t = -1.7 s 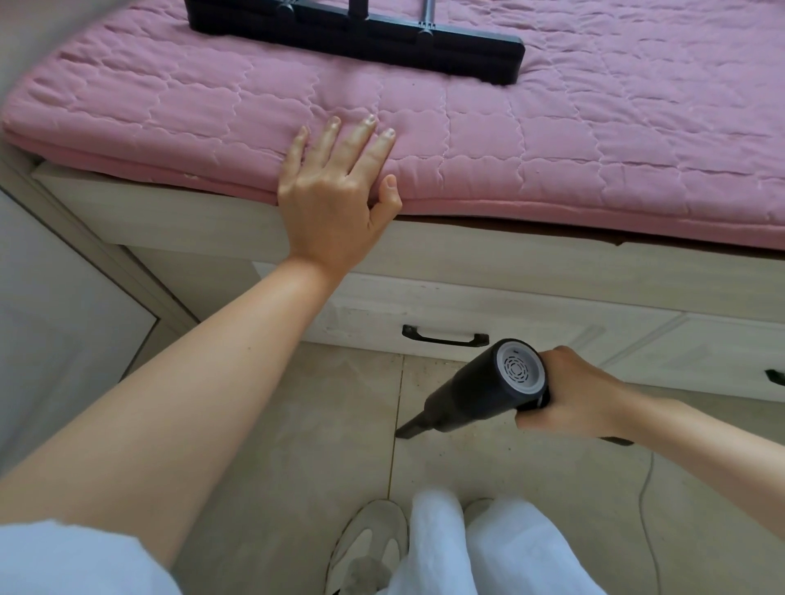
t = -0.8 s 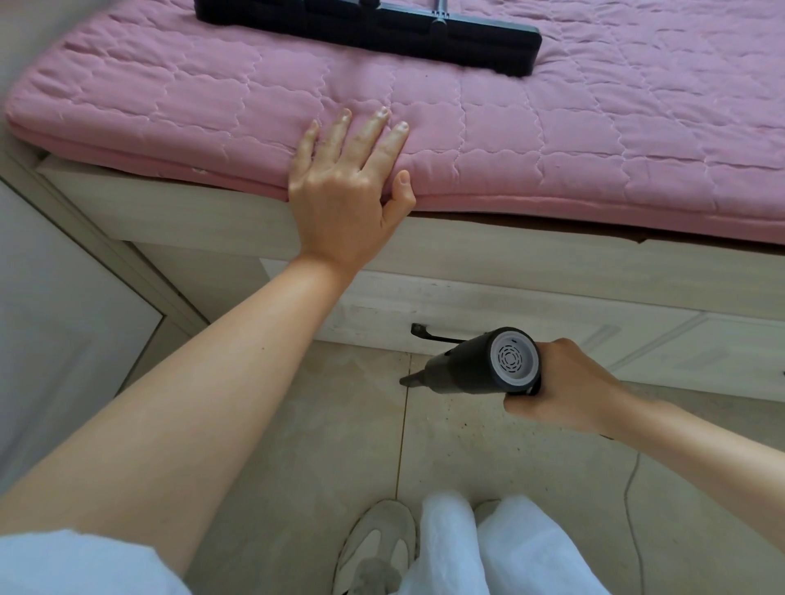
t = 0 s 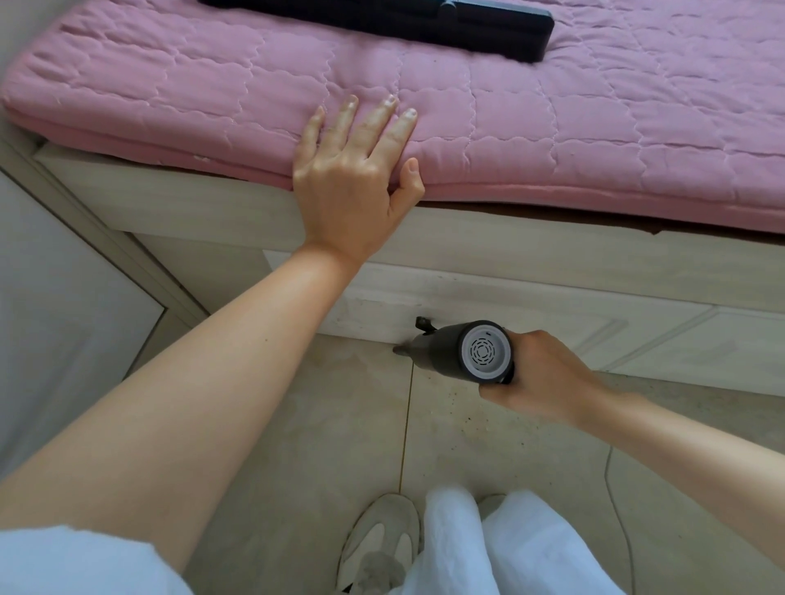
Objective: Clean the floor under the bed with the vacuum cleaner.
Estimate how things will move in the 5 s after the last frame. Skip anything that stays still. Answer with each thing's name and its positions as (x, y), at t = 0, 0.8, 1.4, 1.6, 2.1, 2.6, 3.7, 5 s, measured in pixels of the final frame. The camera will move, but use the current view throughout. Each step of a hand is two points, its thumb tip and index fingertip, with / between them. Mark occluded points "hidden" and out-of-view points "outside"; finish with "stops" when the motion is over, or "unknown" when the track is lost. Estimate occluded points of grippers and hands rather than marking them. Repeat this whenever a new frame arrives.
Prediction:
black handheld vacuum cleaner: (462, 351) (498, 351) (503, 353) (511, 357) (523, 370) (524, 357) (567, 381) (571, 425)
left hand: (398, 151)/(398, 110) (398, 150)/(398, 109) (396, 150)/(396, 110) (396, 150)/(398, 110) (397, 150)/(399, 107) (399, 142)/(406, 99) (480, 162)/(477, 109) (477, 164)/(479, 105)
right hand: (484, 383)/(480, 354) (523, 392)/(534, 373) (528, 395)/(540, 378) (540, 398)/(553, 380) (545, 412)/(554, 384) (549, 398)/(553, 374) (595, 419)/(622, 410) (619, 460)/(620, 436)

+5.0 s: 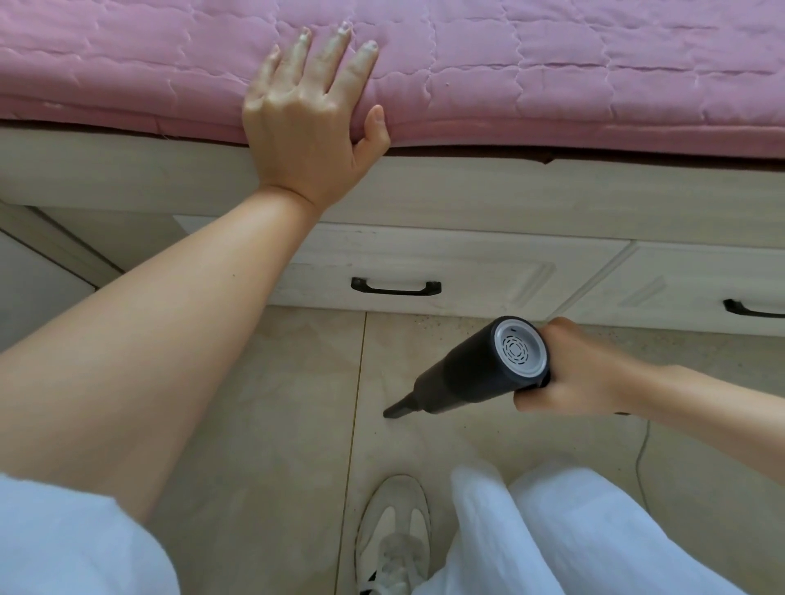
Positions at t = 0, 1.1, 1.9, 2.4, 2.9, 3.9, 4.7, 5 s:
black handheld vacuum cleaner: (485, 366) (470, 357) (519, 333) (535, 334) (540, 330) (504, 315) (551, 328) (541, 317)
left hand: (363, 100)/(361, 35) (365, 100)/(360, 37) (368, 93)/(363, 33) (456, 100)/(450, 45) stops
right hand: (526, 394)/(531, 372) (509, 384)/(512, 370) (553, 366)/(560, 347) (572, 367)/(596, 354) (574, 364)/(582, 351) (528, 353)/(538, 334) (581, 366)/(580, 349) (569, 354)/(586, 341)

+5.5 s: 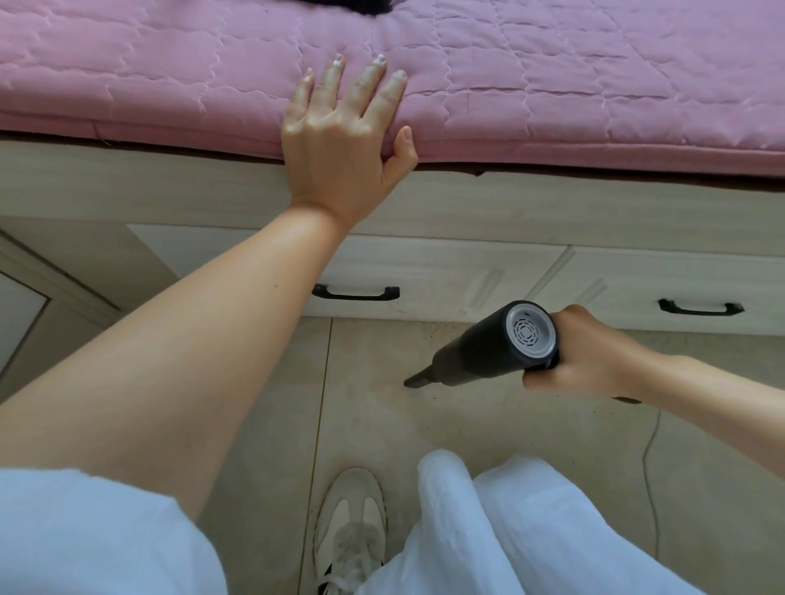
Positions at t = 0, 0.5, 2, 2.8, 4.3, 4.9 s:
black handheld vacuum cleaner: (499, 343) (496, 360) (504, 316) (503, 320) (526, 317) (536, 305)
left hand: (392, 121)/(387, 70) (392, 120)/(388, 68) (392, 121)/(389, 68) (392, 119)/(388, 68) (473, 135)/(471, 74) (485, 135)/(477, 71)
right hand: (535, 375)/(544, 359) (542, 386)/(550, 367) (535, 349)/(551, 335) (535, 355)/(548, 340) (548, 348)/(550, 325) (558, 339)/(573, 322)

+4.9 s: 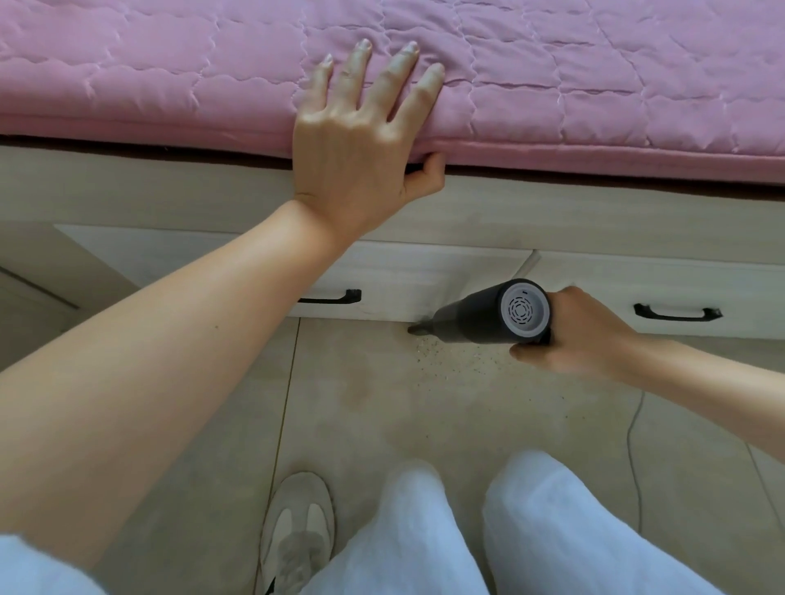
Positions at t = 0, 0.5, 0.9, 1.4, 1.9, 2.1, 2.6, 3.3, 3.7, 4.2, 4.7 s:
black handheld vacuum cleaner: (495, 314) (502, 321) (511, 341) (522, 354) (530, 363) (533, 373) (537, 384) (539, 399) (542, 401) (590, 409) (568, 368)
left hand: (429, 132)/(419, 59) (432, 132)/(423, 64) (460, 138)/(451, 66) (455, 140)/(450, 69) (456, 138)/(448, 68) (456, 140)/(451, 67) (455, 141)/(452, 67) (456, 142)/(449, 68) (457, 140)/(451, 66) (511, 144)/(492, 67) (511, 143)/(496, 74)
right hand: (518, 350)/(532, 334) (528, 354)/(542, 339) (542, 372)/(556, 359) (554, 386)/(571, 373) (564, 399)/(564, 383) (572, 406)/(576, 389) (573, 416)/(579, 398) (584, 426)/(584, 402) (587, 427)/(585, 408) (641, 427)/(625, 399) (612, 398)/(613, 380)

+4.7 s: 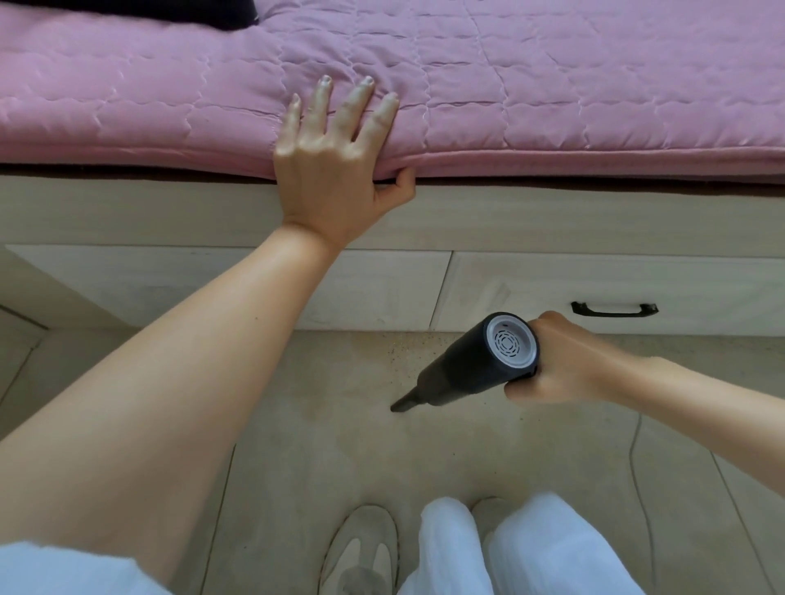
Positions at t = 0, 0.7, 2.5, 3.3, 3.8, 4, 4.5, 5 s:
black handheld vacuum cleaner: (480, 359) (450, 330) (477, 332) (464, 330) (471, 352) (483, 341) (501, 373) (481, 355)
right hand: (519, 386)/(521, 369) (474, 359)/(471, 335) (508, 365)/(521, 350) (493, 363)/(504, 347) (504, 384)/(503, 370) (517, 372)/(526, 362) (543, 398)/(549, 379) (518, 386)/(523, 371)

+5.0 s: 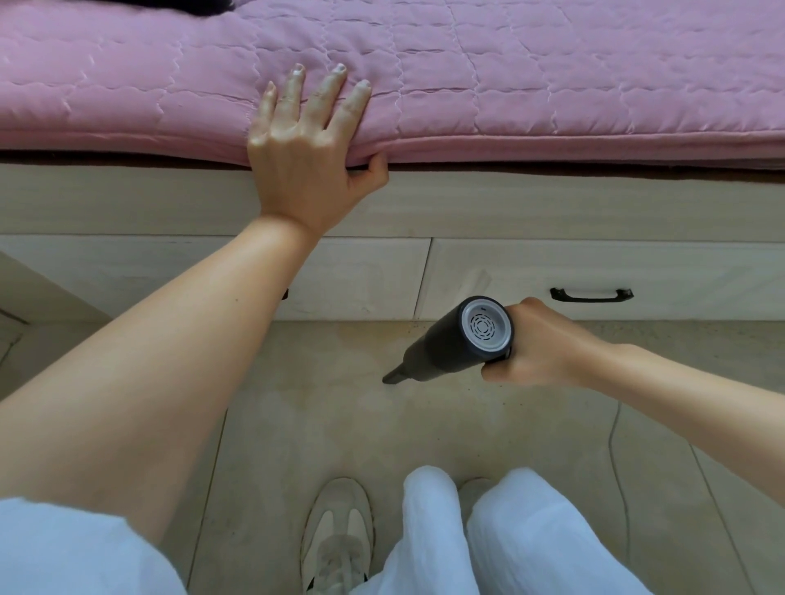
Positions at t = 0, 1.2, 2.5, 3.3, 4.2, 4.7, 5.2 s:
black handheld vacuum cleaner: (459, 339) (488, 315) (509, 325) (521, 338) (534, 380) (549, 376) (574, 385)
left hand: (369, 138)/(351, 80) (441, 140)/(428, 87) (439, 142)/(429, 88) (438, 142)/(429, 86) stops
right hand: (494, 367)/(499, 353) (513, 346)/(527, 327) (538, 357)/(551, 342) (553, 365)/(567, 352) (579, 400)/(580, 385) (593, 394)/(581, 368) (620, 404)/(608, 385)

